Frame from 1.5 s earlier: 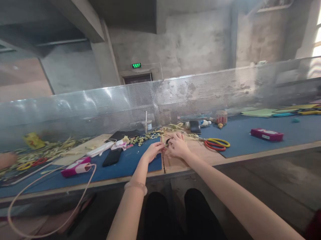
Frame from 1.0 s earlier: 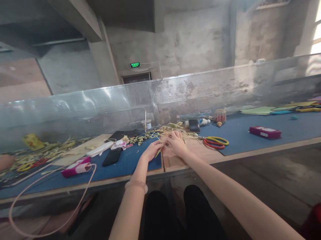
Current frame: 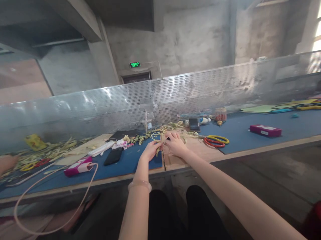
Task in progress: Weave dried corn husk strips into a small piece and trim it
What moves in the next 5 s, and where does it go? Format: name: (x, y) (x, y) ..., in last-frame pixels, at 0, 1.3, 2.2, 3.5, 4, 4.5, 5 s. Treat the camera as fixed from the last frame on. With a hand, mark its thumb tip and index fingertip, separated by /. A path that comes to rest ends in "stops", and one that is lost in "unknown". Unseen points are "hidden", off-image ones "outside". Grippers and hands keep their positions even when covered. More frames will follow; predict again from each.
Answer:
right hand: (166, 145)/(165, 143) (163, 153)/(161, 153) (169, 148)/(165, 145) (152, 139)/(155, 140) (154, 135)/(156, 137) (159, 143)/(162, 145) (164, 144)/(165, 144)

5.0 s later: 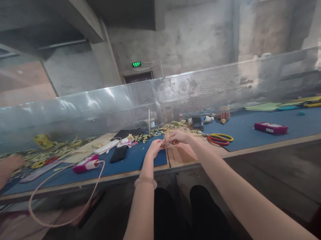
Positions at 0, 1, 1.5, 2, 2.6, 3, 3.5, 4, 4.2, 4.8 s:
right hand: (168, 141)/(169, 142) (168, 140)/(169, 141) (168, 141)/(168, 141) (168, 146)/(166, 143) (165, 149)/(165, 143) (166, 142)/(168, 144) stops

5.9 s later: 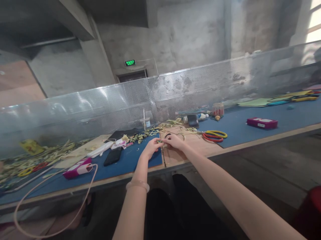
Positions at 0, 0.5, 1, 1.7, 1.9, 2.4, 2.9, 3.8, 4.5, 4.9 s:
left hand: (164, 145)/(163, 142) (164, 145)/(163, 141) (164, 144)/(163, 141) (161, 141)/(159, 141) (160, 141)/(158, 142) (161, 142)/(159, 141) (164, 142)/(163, 142) (161, 139)/(160, 143) (161, 139)/(162, 143) (158, 143)/(162, 143)
right hand: (161, 140)/(168, 146) (161, 140)/(168, 145) (162, 140)/(167, 145) (166, 140)/(165, 137) (165, 144)/(161, 143) (161, 142)/(159, 143) (163, 139)/(161, 139) (165, 137)/(162, 135) (161, 142)/(163, 143) (163, 143)/(165, 143)

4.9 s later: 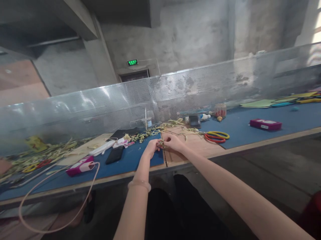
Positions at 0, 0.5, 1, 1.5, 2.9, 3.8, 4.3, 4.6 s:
left hand: (160, 143)/(163, 142) (163, 142)/(162, 143) (161, 144)/(161, 142) (160, 143)/(160, 140) (159, 143)/(160, 138) (159, 140)/(159, 137) (164, 144)/(163, 144) (163, 144)/(162, 142)
right hand: (165, 143)/(166, 143) (163, 142)/(165, 143) (162, 145)/(159, 140) (164, 147)/(159, 137) (165, 148)/(160, 136) (164, 147)/(162, 134) (165, 148)/(161, 135) (163, 144)/(161, 140)

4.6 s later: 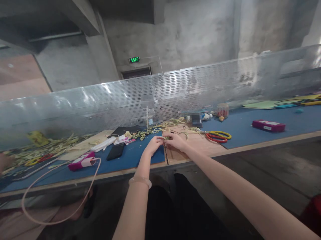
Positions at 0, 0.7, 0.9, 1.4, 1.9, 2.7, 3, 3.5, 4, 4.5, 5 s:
left hand: (164, 142)/(164, 140) (165, 144)/(166, 139) (166, 141)/(166, 140) (166, 139)/(165, 140) (165, 137)/(163, 141) (164, 136)/(164, 142) (164, 137)/(163, 143) (166, 140)/(163, 145) (163, 137)/(162, 142) (161, 135)/(160, 140) (167, 143)/(164, 142)
right hand: (165, 142)/(162, 137) (167, 140)/(166, 139) (167, 142)/(165, 142) (166, 144)/(164, 144) (165, 143)/(166, 143) (164, 141)/(165, 142) (164, 142)/(163, 140) (164, 140)/(164, 140) (163, 141)/(162, 138) (165, 141)/(161, 135) (165, 136)/(161, 134)

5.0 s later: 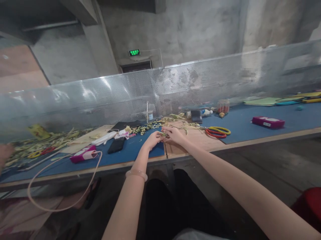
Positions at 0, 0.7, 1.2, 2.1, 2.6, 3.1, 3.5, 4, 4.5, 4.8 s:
left hand: (166, 138)/(163, 137) (165, 135)/(163, 140) (163, 133)/(163, 138) (166, 135)/(165, 140) (161, 131)/(161, 136) (160, 129)/(161, 133) (161, 132)/(161, 130) (159, 131)/(159, 131) (157, 131)/(156, 132) (157, 131)/(156, 132)
right hand: (165, 131)/(161, 129) (168, 130)/(163, 128) (169, 131)/(162, 129) (168, 131)/(163, 129) (169, 132)/(165, 124) (169, 131)/(164, 127) (165, 130)/(163, 127) (163, 135)/(164, 133) (164, 134)/(165, 136) (166, 136)/(166, 137)

